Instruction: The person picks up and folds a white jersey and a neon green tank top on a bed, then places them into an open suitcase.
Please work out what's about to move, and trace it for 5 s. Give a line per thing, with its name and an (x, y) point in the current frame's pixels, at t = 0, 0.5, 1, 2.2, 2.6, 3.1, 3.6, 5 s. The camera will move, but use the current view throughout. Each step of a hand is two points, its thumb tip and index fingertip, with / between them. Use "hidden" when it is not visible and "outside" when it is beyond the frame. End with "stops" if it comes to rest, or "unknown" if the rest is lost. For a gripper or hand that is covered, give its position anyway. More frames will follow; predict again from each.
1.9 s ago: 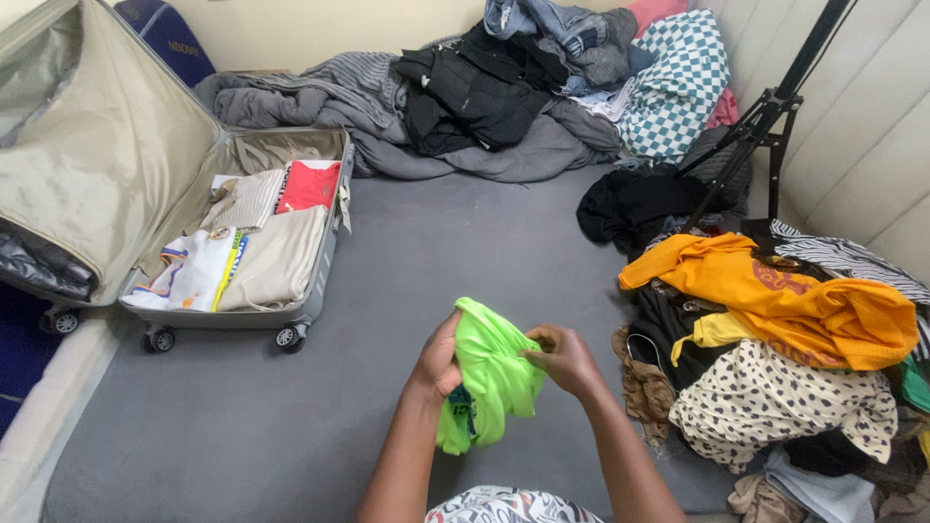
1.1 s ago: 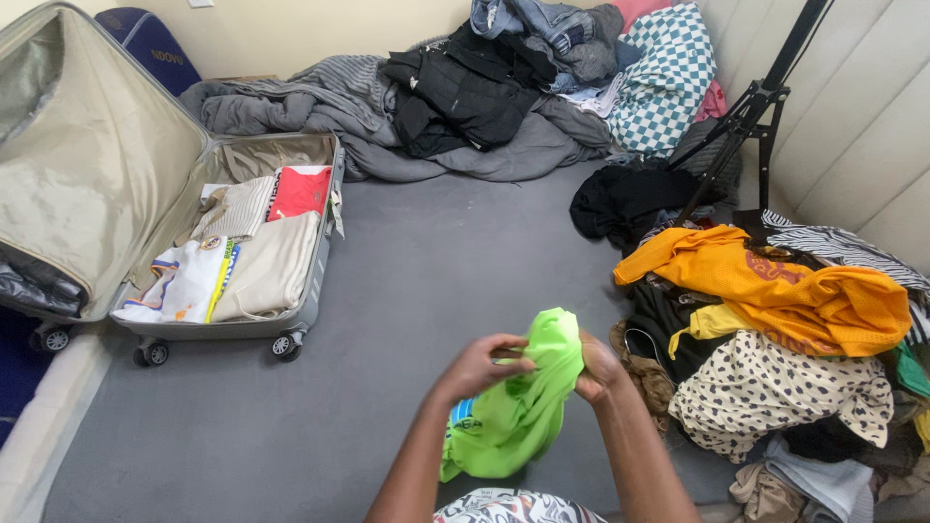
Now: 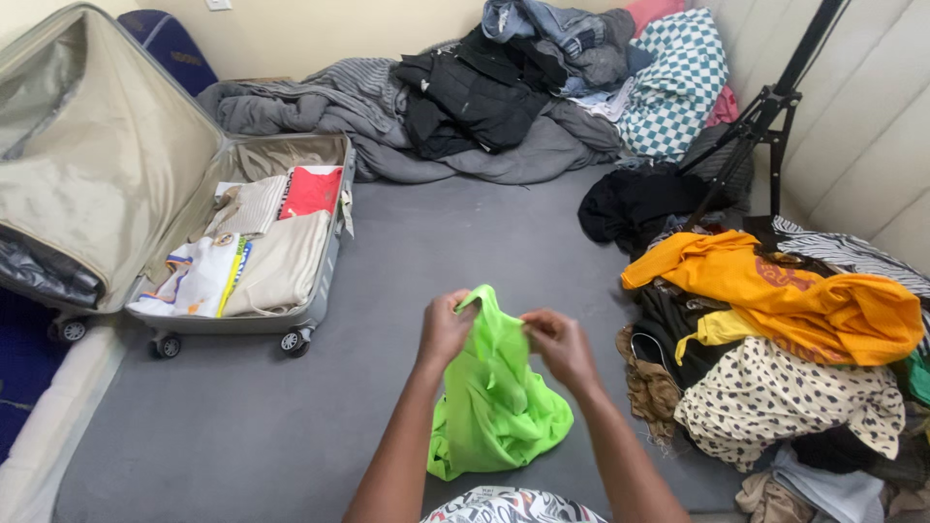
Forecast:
neon green tank top: (494, 395) (504, 390) (490, 341) (499, 364) (515, 324) (503, 297) (484, 295) (487, 225)
left hand: (479, 303)/(478, 307) (484, 305)/(491, 301) (416, 233)/(422, 227) (486, 271)/(480, 272) (387, 249)/(384, 248) (357, 248)/(367, 244) (258, 200)/(265, 199) (220, 186)/(234, 180)
right hand: (526, 330)/(520, 322) (542, 304)/(534, 304) (592, 343)/(600, 327) (503, 324)/(521, 268) (606, 236)/(599, 231) (698, 196)/(696, 187) (708, 220)/(706, 204) (762, 67)/(737, 60)

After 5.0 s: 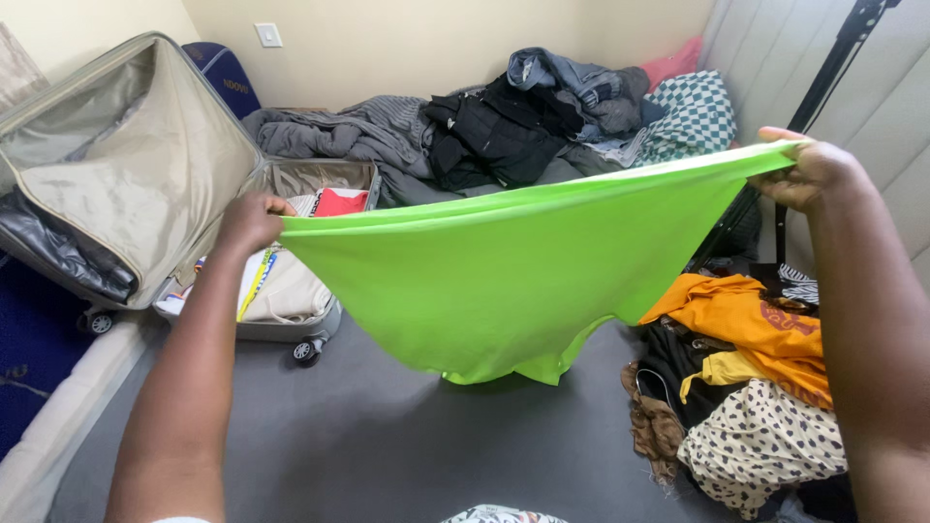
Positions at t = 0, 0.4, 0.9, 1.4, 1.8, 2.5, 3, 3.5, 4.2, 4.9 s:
neon green tank top: (516, 273) (512, 279) (500, 252) (475, 224) (490, 256) (416, 275) (298, 352) (481, 403) (470, 391) (492, 457)
left hand: (282, 223)/(294, 219) (277, 224)/(302, 215) (213, 159)/(225, 162) (161, 117)/(181, 99) (182, 175)/(186, 185) (90, 191)/(71, 151) (195, 222)/(189, 212) (528, 255)/(535, 231) (590, 347)/(601, 320) (300, 504)/(268, 508)
right hand: (788, 141)/(763, 134) (786, 147)/(764, 146) (792, 134)/(785, 135) (811, 101)/(790, 92) (812, 120)/(795, 114) (730, 207)/(720, 234) (510, 452)/(507, 486) outside outside outside

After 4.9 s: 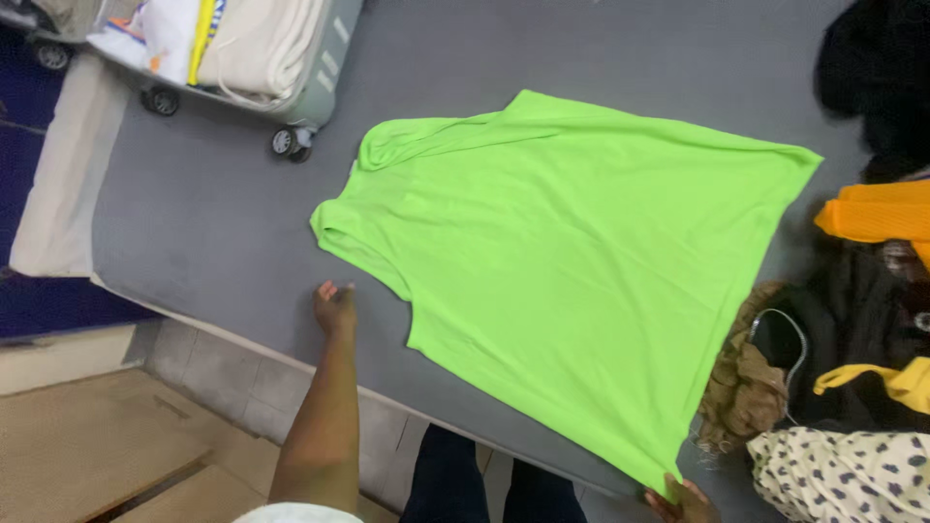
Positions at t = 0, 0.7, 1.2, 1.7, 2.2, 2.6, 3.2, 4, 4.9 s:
neon green tank top: (570, 261) (572, 257) (571, 249) (571, 237) (578, 229) (574, 236) (573, 248) (576, 235) (585, 213)
left hand: (353, 279)/(325, 274) (308, 239)/(306, 226) (376, 186)/(382, 155) (383, 102)/(403, 99) (392, 82)/(387, 83) (392, 84)/(383, 61) (549, 65)/(527, 75) (548, 23)/(545, 43) (533, 88)/(522, 56)
right hand: (659, 457)/(651, 465) (675, 469)/(690, 475) (707, 347)/(717, 346) (753, 193)/(766, 168) (788, 163)/(809, 122) (793, 155)/(816, 129) (828, 130)/(839, 122) (856, 115)/(873, 106) (675, 154)/(704, 118)

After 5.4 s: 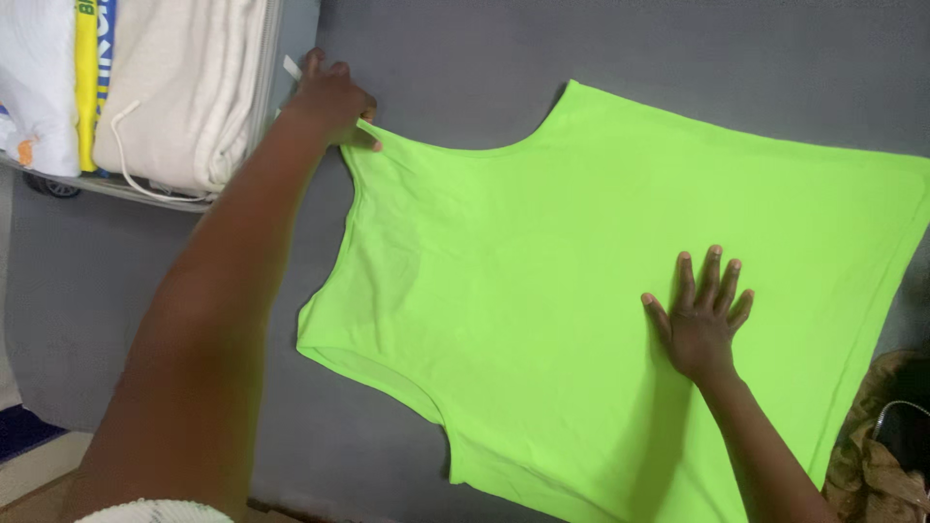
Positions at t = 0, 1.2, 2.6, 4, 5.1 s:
neon green tank top: (610, 302) (598, 301) (598, 309) (615, 343) (621, 297)
left hand: (377, 150)/(368, 125) (356, 144)/(348, 113) (525, 422)/(508, 374) (473, 521)/(477, 483) (492, 339)/(472, 333)
right hand: (649, 301)/(689, 257) (635, 294)/(681, 250) (641, 328)/(689, 294) outside (816, 466)/(832, 461)

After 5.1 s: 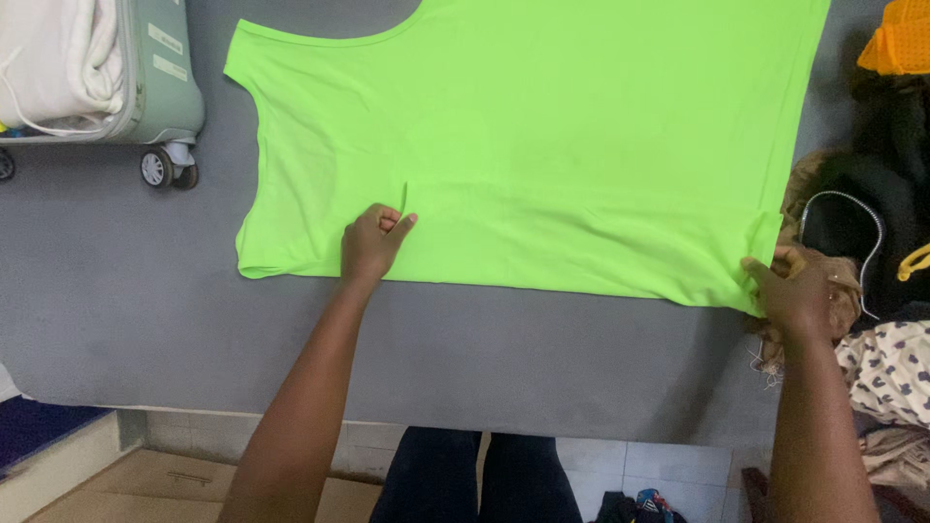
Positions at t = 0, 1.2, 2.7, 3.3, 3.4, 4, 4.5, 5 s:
neon green tank top: (530, 145) (545, 129) (539, 142) (538, 121) (543, 121) (529, 164) (521, 165) (517, 157)
left hand: (412, 219)/(395, 222) (421, 200)/(398, 186) (485, 174)/(471, 125) outside outside (429, 170)/(431, 156) (455, 54)/(436, 18) (438, 43)/(425, 36)
right hand: (747, 259)/(762, 252) (776, 219)/(805, 215) (730, 138)/(770, 83) outside outside (819, 171)/(809, 168) (805, 55)/(846, 54) (863, 31)/(860, 55)

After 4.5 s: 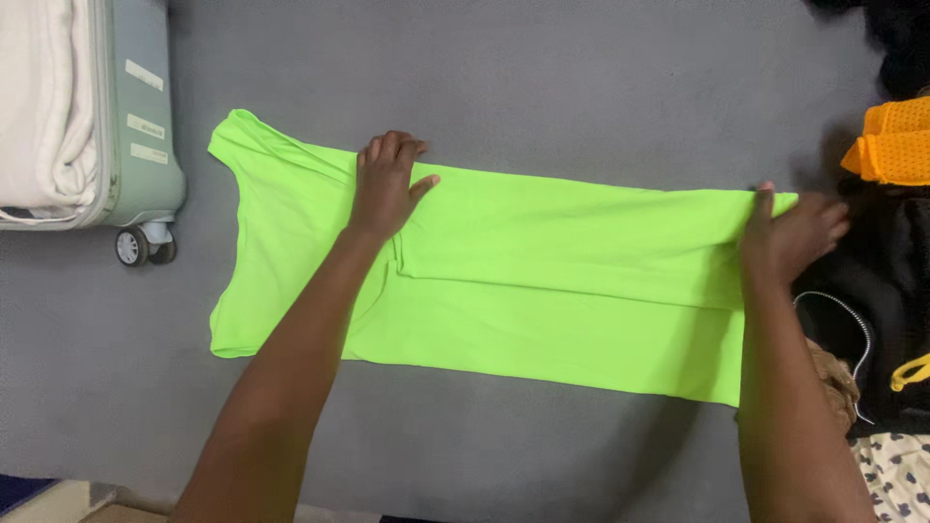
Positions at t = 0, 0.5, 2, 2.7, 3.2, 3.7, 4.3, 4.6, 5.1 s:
neon green tank top: (497, 276) (493, 268) (498, 279) (500, 293) (499, 280) (499, 294) (477, 276) (509, 283) (433, 287)
left hand: (436, 178)/(420, 146) (422, 163)/(410, 158) (563, 300)/(563, 294) (380, 203)/(338, 175) (238, 163)/(250, 147) (330, 220)/(333, 218) (743, 384)/(774, 332) (778, 368)/(777, 317) (516, 399)/(525, 363)
right hand: (768, 193)/(805, 198) (819, 181)/(819, 201) (790, 343)/(776, 327) (642, 250)/(701, 220) (649, 242)/(706, 214) (747, 250)/(774, 208) (760, 229)/(774, 209) (774, 210)/(779, 216) (532, 223)/(534, 233)

